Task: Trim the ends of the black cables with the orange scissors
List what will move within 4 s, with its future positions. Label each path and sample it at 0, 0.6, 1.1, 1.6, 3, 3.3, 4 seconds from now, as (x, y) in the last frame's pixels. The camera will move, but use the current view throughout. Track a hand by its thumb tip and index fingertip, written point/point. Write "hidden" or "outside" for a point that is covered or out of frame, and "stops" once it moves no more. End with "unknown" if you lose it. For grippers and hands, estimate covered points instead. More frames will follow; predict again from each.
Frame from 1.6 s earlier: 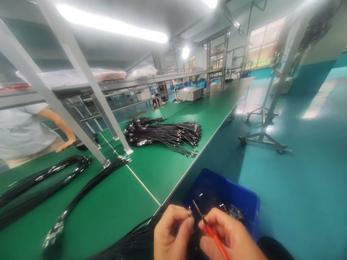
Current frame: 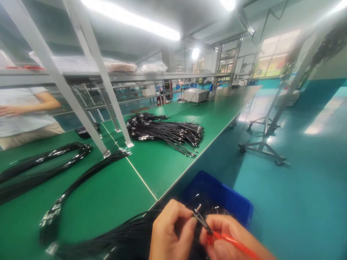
orange scissors: (218, 236) (214, 242) (214, 216) (211, 225) (215, 227) (234, 206) hidden
single black cable: (194, 215) (192, 213) (190, 214) (194, 215) (184, 211) (156, 199) (131, 211)
left hand: (190, 216)/(192, 225) (189, 215)/(190, 223) (191, 215)/(186, 222) (194, 218)/(192, 227) (185, 211)/(183, 217) (196, 199)/(202, 203) outside/(71, 241)
right hand: (214, 248)/(203, 241) (209, 258)/(204, 243) (195, 220)/(199, 205) (195, 206)/(197, 204) (214, 243)/(199, 225) (229, 205)/(219, 189) unknown

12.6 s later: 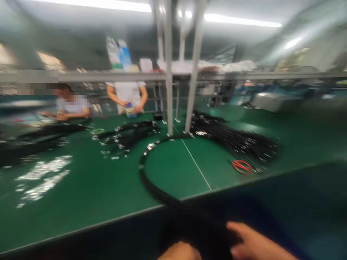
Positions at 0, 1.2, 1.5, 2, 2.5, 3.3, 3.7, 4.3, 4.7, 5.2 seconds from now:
bundle of black cables: (149, 185) (149, 176) (149, 175) (147, 173) (149, 174) (148, 173) (149, 173) (143, 172) (149, 173) (151, 174)
left hand: (200, 248)/(192, 232) (226, 245)/(224, 241) (227, 242)/(222, 242) (229, 256)/(223, 250) (231, 258)/(227, 255) (225, 244)/(220, 246) (227, 244)/(222, 246) (210, 220)/(213, 223) (225, 235)/(217, 237) (229, 241)/(220, 238)

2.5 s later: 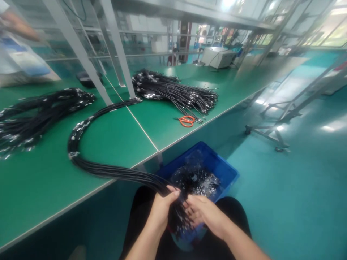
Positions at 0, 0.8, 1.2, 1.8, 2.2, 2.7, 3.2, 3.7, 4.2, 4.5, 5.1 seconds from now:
bundle of black cables: (79, 162) (75, 162) (75, 162) (70, 163) (73, 162) (74, 163) (74, 163) (69, 163) (71, 163) (67, 163) (71, 163)
left hand: (179, 191)/(177, 191) (175, 185)/(172, 188) (176, 185)/(173, 187) (166, 173)/(168, 175) (174, 180)/(169, 183) (176, 183)/(172, 183) (177, 180)/(171, 181) (166, 170)/(167, 169) (166, 169)/(167, 169) (164, 165)/(164, 164) (165, 163)/(165, 162)
right hand: (184, 196)/(185, 208) (187, 217)/(196, 229) (185, 217)/(190, 221) (204, 208)/(213, 226) (181, 201)/(184, 207) (193, 205)/(196, 212) (189, 202)/(190, 214) (197, 196)/(201, 212) (180, 201)/(182, 211) (192, 201)/(197, 218) (185, 196)/(190, 213)

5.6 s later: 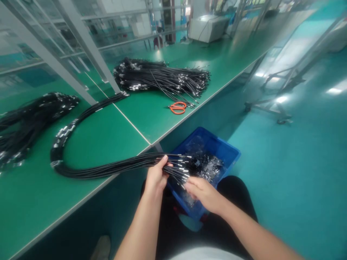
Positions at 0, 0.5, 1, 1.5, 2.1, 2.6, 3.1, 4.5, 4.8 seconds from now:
bundle of black cables: (63, 170) (65, 172) (63, 171) (67, 171) (67, 171) (67, 171) (64, 173) (46, 159) (34, 153)
right hand: (183, 183)/(189, 193) (195, 172)/(193, 173) (186, 175)/(185, 181) (184, 186)/(188, 187) (184, 189)/(191, 195) (189, 188)/(198, 198) (190, 187)/(191, 187) (179, 153)/(178, 145) unknown

